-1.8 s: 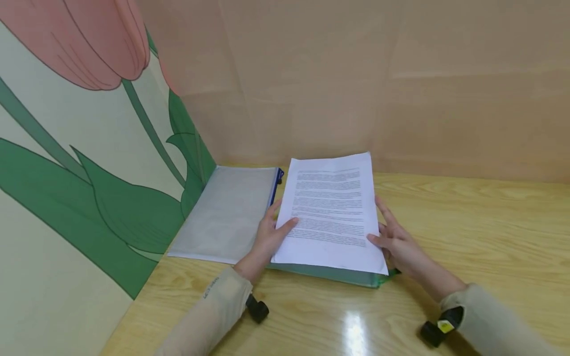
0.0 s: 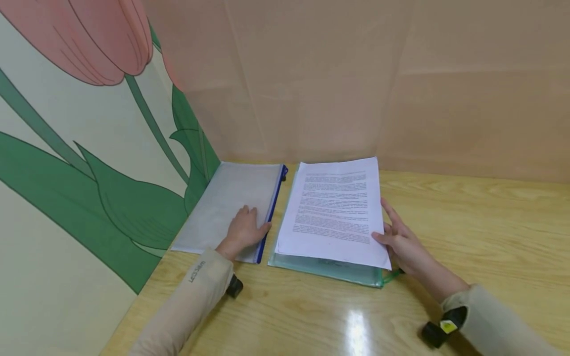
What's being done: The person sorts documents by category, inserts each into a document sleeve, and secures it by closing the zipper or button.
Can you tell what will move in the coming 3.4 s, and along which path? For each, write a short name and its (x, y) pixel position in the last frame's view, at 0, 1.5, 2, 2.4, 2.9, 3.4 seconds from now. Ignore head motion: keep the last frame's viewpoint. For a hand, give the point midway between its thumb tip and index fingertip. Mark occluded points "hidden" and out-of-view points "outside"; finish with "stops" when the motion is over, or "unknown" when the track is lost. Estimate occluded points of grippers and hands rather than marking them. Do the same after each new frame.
printed text document: (333, 211) (312, 207) (305, 205) (308, 203) (302, 201) (302, 197)
right hand: (389, 214) (364, 206) (357, 202) (359, 199) (356, 197) (352, 187)

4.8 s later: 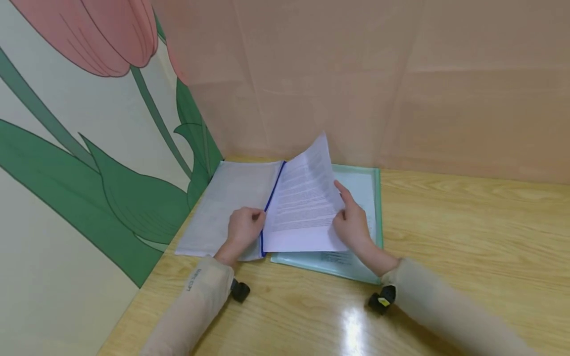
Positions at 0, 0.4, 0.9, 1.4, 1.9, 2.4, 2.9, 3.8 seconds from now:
printed text document: (302, 202) (295, 204) (279, 208) (262, 208) (253, 208) (247, 207) (236, 208) (233, 208)
right hand: (351, 198) (347, 204) (326, 209) (307, 212) (301, 210) (295, 212) (283, 213) (281, 215)

